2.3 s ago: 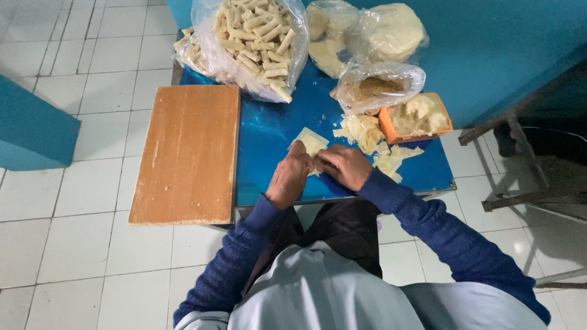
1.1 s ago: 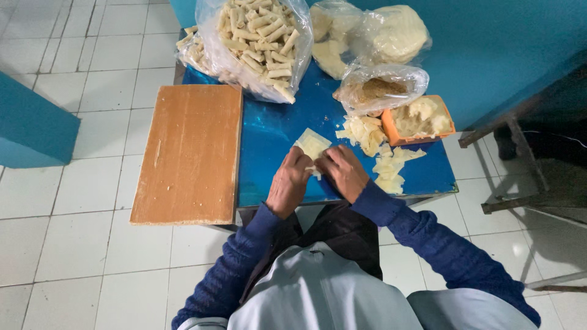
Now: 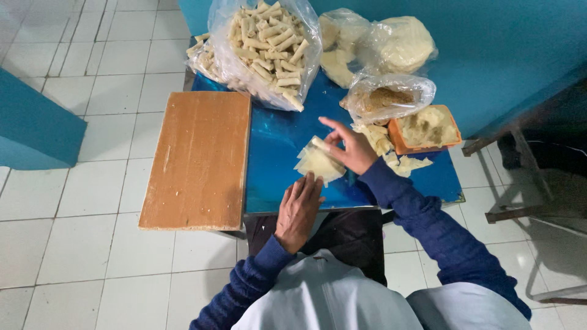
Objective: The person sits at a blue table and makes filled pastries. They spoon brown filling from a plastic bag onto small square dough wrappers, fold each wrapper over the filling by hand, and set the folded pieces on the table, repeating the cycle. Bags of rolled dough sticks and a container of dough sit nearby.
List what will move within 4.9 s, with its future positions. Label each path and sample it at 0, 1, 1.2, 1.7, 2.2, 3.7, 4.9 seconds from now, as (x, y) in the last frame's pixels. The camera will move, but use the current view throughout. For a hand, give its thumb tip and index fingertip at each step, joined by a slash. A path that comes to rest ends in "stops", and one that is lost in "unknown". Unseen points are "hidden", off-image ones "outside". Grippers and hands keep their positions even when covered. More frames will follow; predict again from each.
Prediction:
white plastic spoon: hidden (396, 104) (397, 102) (385, 100) (397, 108) (379, 131) hidden
left hand: (322, 199)/(320, 178) (324, 205)/(326, 181) (323, 205)/(325, 181) (323, 206)/(325, 181) (308, 187)/(299, 178) (311, 174)/(309, 173) (322, 188)/(317, 169)
right hand: (326, 145)/(322, 115) (400, 105)/(401, 106) (411, 97)/(409, 96) (397, 94)/(398, 94) (423, 109)/(421, 105) (409, 142)/(403, 135) (341, 177)/(333, 169)

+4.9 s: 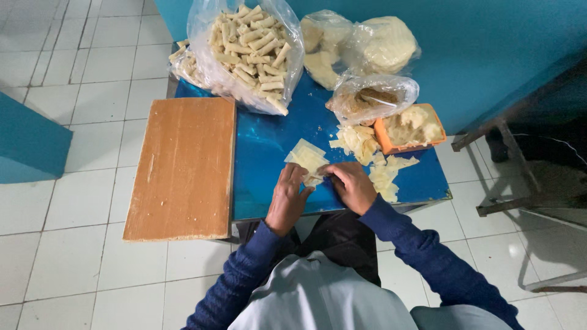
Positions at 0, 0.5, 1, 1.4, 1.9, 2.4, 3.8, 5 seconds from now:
left hand: (313, 190)/(306, 171) (313, 189)/(309, 174) (305, 170)/(305, 170) (305, 179)/(308, 172) (302, 172)/(307, 173) (303, 173)/(306, 174) (301, 166)/(303, 167) (305, 167)/(305, 169)
right hand: (331, 178)/(323, 171) (321, 168)/(324, 167) (319, 172)/(313, 167) (316, 171)/(315, 167) (316, 169)/(316, 164) (318, 176)/(317, 169) (322, 184)/(317, 180) (316, 173)/(316, 165)

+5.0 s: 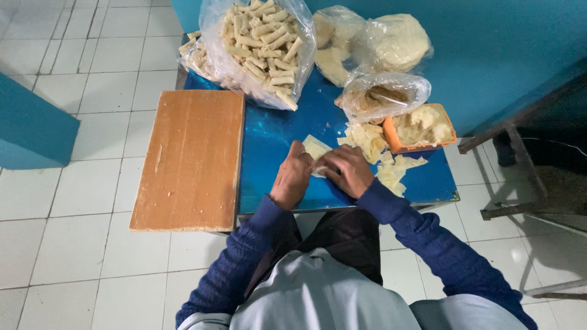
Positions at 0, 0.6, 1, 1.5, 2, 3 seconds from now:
small square dough wrapper: (317, 160) (317, 162) (319, 157) (316, 146) hidden hidden
left hand: (311, 164)/(311, 166) (313, 162)/(310, 164) (313, 189)/(312, 175) (317, 194)/(314, 175) stops
right hand: (322, 171)/(322, 162) (321, 168)/(322, 161) (330, 171)/(318, 155) (315, 157)/(304, 132) (324, 18)/outside (395, 88)/(397, 93)

